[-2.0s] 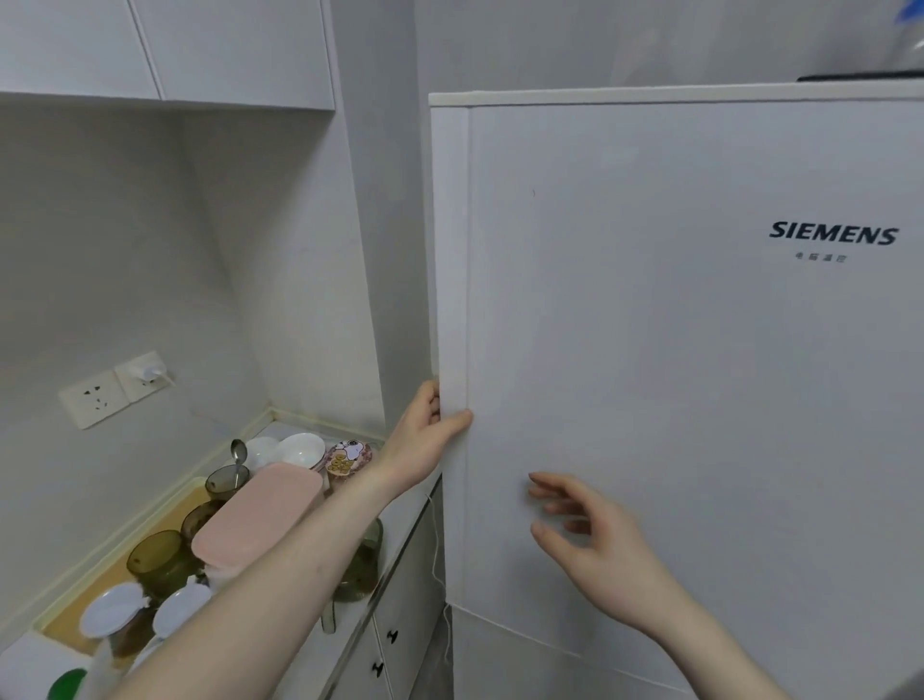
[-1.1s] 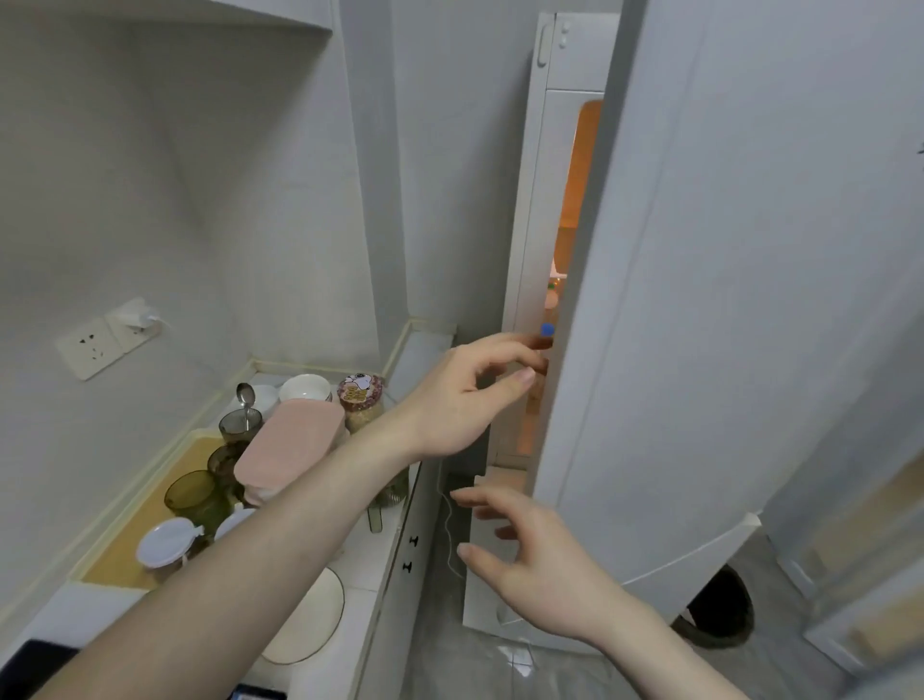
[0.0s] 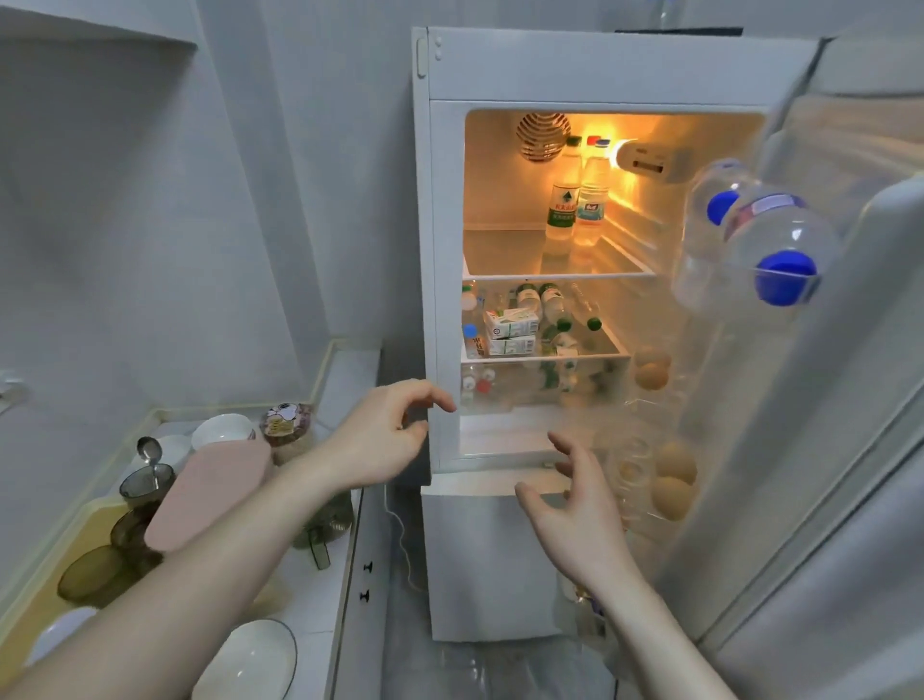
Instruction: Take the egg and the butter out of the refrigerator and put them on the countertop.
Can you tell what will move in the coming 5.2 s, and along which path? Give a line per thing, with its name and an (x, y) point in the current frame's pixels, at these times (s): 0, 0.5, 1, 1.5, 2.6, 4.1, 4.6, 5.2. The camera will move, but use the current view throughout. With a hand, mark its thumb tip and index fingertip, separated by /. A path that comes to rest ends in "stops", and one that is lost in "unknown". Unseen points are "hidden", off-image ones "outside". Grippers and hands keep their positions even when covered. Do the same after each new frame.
pale cream egg: (645, 361) (645, 361) (645, 361) (645, 361) (798, 352) (310, 604) hidden hidden
brown egg: (651, 375) (651, 375) (651, 375) (651, 375) (828, 369) (427, 498) outside hidden
left hand: (420, 421)/(456, 408) (508, 439)/(548, 432) (644, 418)/(678, 411) (737, 383)/(743, 362) (736, 396)/(739, 385) (331, 615)/(317, 574) unknown
right hand: (523, 483)/(549, 430) (630, 516)/(651, 460) (744, 507)/(747, 468) (776, 420)/(779, 394) (772, 417)/(762, 411) (428, 516)/(413, 491) unknown

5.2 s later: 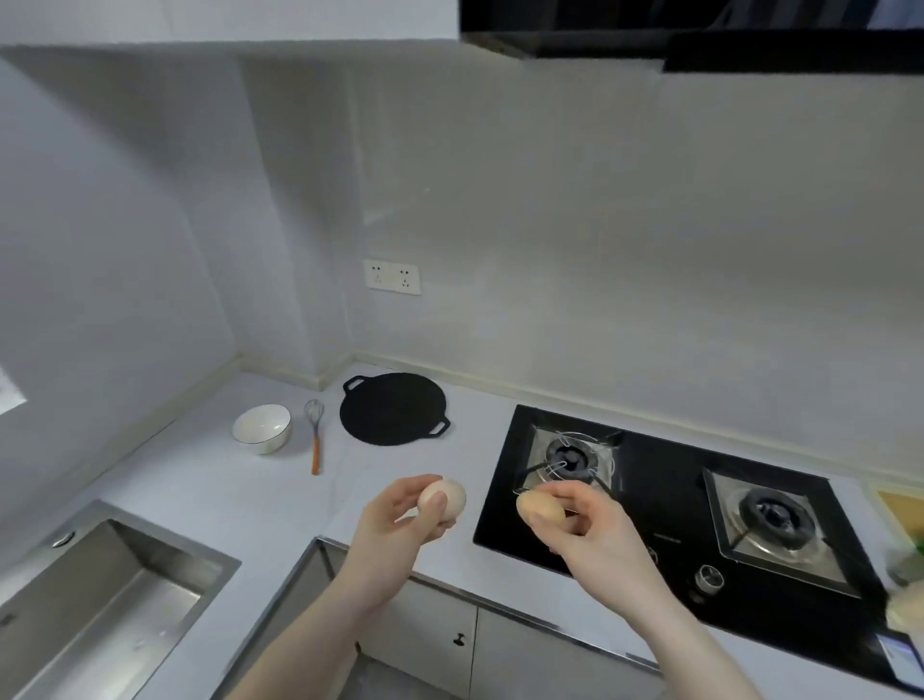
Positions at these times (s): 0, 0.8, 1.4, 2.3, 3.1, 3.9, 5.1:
pale cream egg: (442, 499) (340, 456) (319, 435) hidden (315, 409) (310, 404) (304, 409)
brown egg: (540, 507) (407, 449) (359, 438) (339, 430) (322, 423) (314, 415) (312, 419)
left hand: (439, 497)/(443, 484) (348, 448)/(337, 445) (318, 434)/(322, 426) (317, 411)/(328, 397) (310, 408)/(312, 399) (299, 402)/(307, 394) (279, 428)/(307, 409)
right hand: (528, 516)/(534, 491) (400, 455)/(404, 446) (357, 435)/(360, 434) (338, 428)/(341, 424) (318, 424)/(324, 418) (315, 416)/(319, 412) (349, 429)/(351, 410)

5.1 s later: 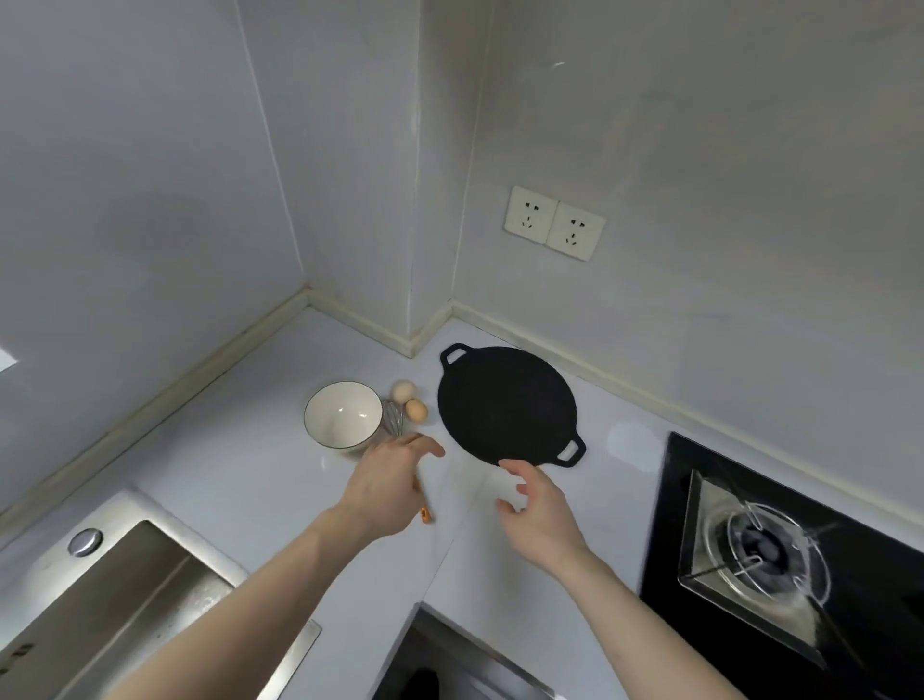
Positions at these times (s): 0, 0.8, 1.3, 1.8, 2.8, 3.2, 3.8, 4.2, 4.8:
left hand: (402, 481)/(442, 450) outside unknown
right hand: (503, 497)/(503, 458) outside unknown

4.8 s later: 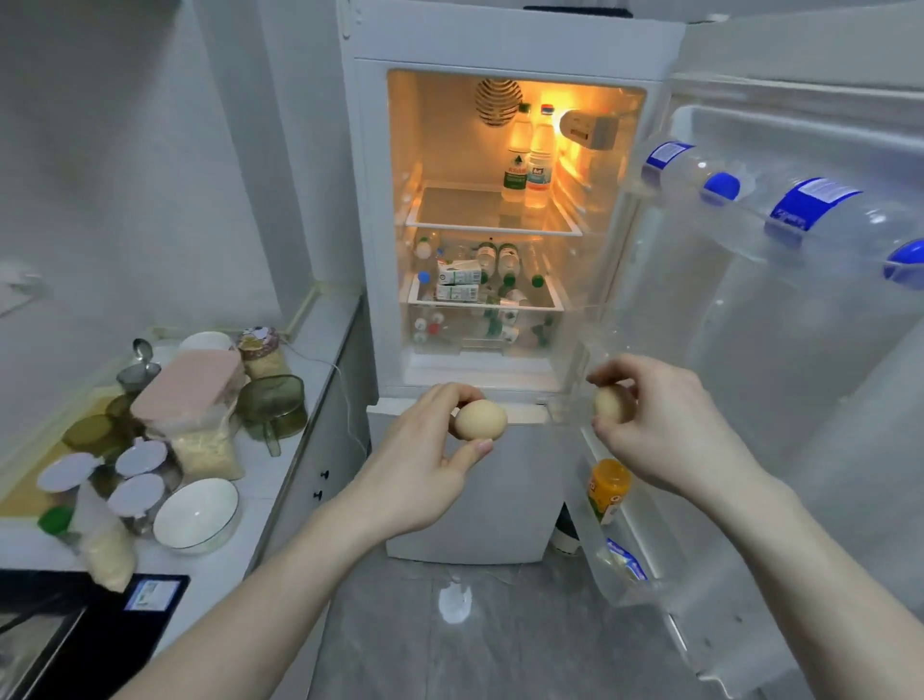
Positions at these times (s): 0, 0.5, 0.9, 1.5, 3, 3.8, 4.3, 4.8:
beige egg: (481, 420) (162, 582) outside hidden hidden hidden hidden hidden
beige egg: (612, 404) (287, 506) outside hidden hidden hidden hidden hidden
left hand: (488, 437)/(485, 408) (179, 598)/(156, 564) outside unknown
right hand: (609, 410)/(586, 384) (281, 532)/(260, 504) outside unknown

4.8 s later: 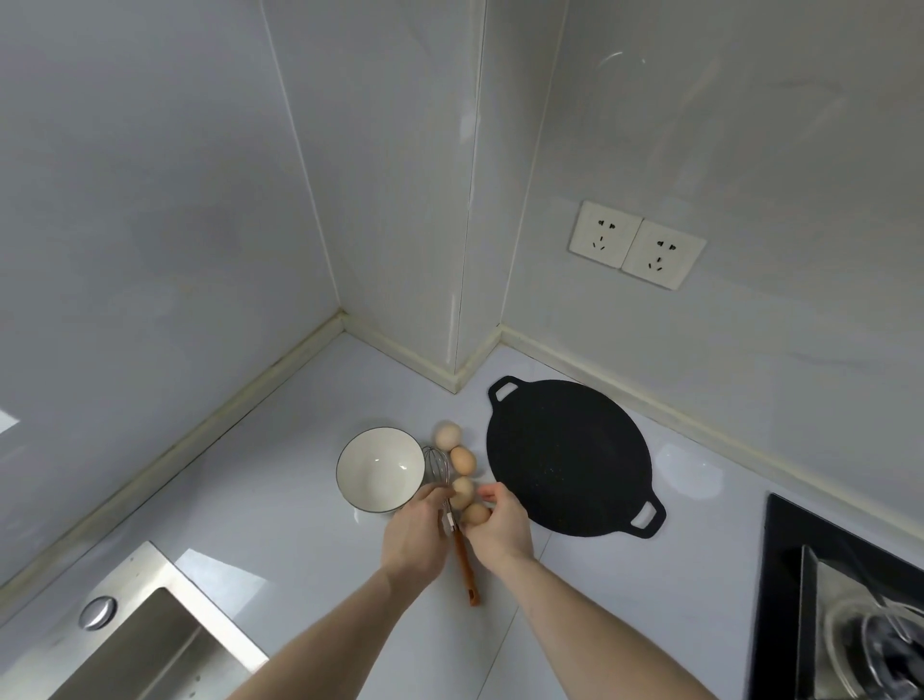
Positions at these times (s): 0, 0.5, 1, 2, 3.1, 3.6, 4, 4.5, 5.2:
beige egg: (475, 514) (480, 527) (479, 532) (474, 524) (474, 536) (474, 536) hidden hidden hidden
left hand: (437, 518)/(458, 492) (429, 538)/(455, 499) (417, 552)/(445, 513) (406, 548)/(436, 508) (418, 576)/(454, 550) outside unknown
right hand: (461, 515)/(473, 492) (482, 530)/(488, 497) (493, 539)/(490, 502) (485, 534)/(482, 498) (543, 612)/(542, 548) outside unknown

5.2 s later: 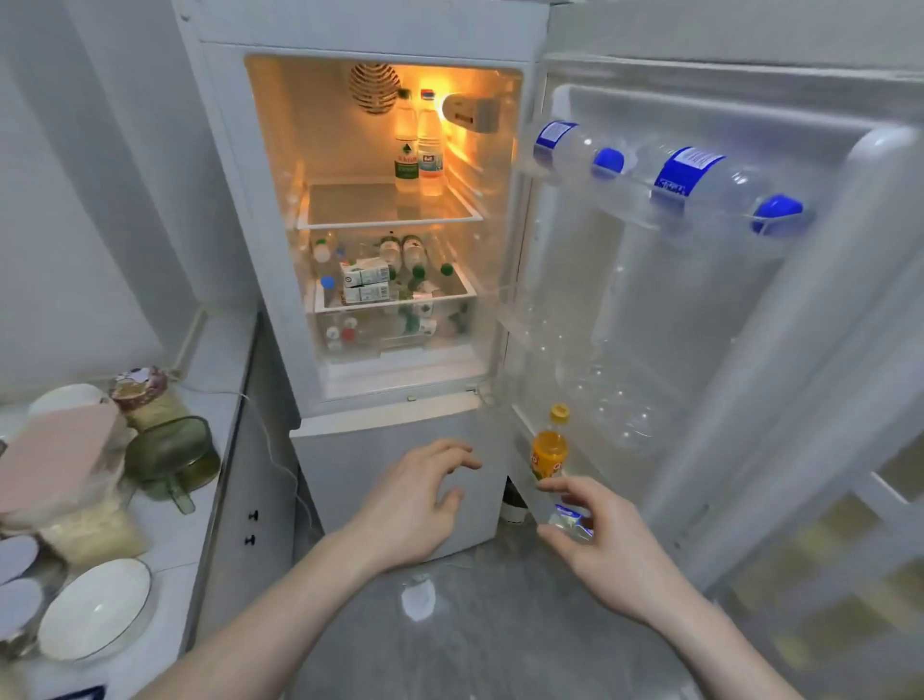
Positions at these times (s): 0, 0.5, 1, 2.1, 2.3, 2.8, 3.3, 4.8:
blue and gold butter packet: (566, 518) (566, 518) hidden (576, 493) (563, 479) (495, 516) (454, 549) hidden
left hand: (457, 485)/(480, 463) (550, 506)/(564, 495) (559, 506)/(560, 500) (557, 488)/(562, 473) (554, 481)/(553, 482) (484, 517)/(476, 523) (442, 551)/(431, 560) unknown
right hand: (540, 532)/(534, 490) (591, 522)/(582, 504) (589, 523)/(589, 527) (596, 528)/(589, 526) (590, 544)/(587, 539) (578, 538)/(584, 534) (572, 535)/(577, 532) unknown

